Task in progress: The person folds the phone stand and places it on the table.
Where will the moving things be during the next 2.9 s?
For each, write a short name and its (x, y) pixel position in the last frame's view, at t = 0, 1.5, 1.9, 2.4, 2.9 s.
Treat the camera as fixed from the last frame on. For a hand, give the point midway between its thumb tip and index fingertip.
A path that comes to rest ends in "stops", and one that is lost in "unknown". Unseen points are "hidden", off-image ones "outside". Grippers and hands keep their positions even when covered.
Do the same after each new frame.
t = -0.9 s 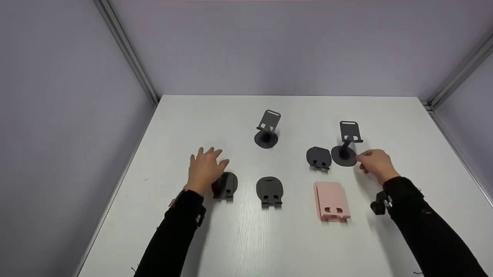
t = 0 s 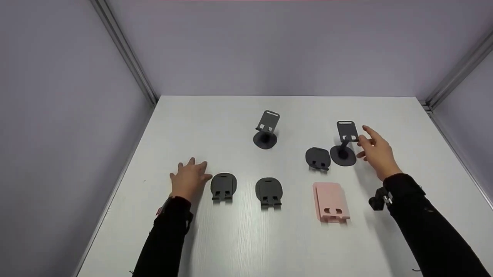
dark gray phone stand with round base: (345, 144) (360, 153) (359, 158) (358, 158) hidden
right hand: (363, 131) (374, 142) (374, 145) (370, 145) unknown

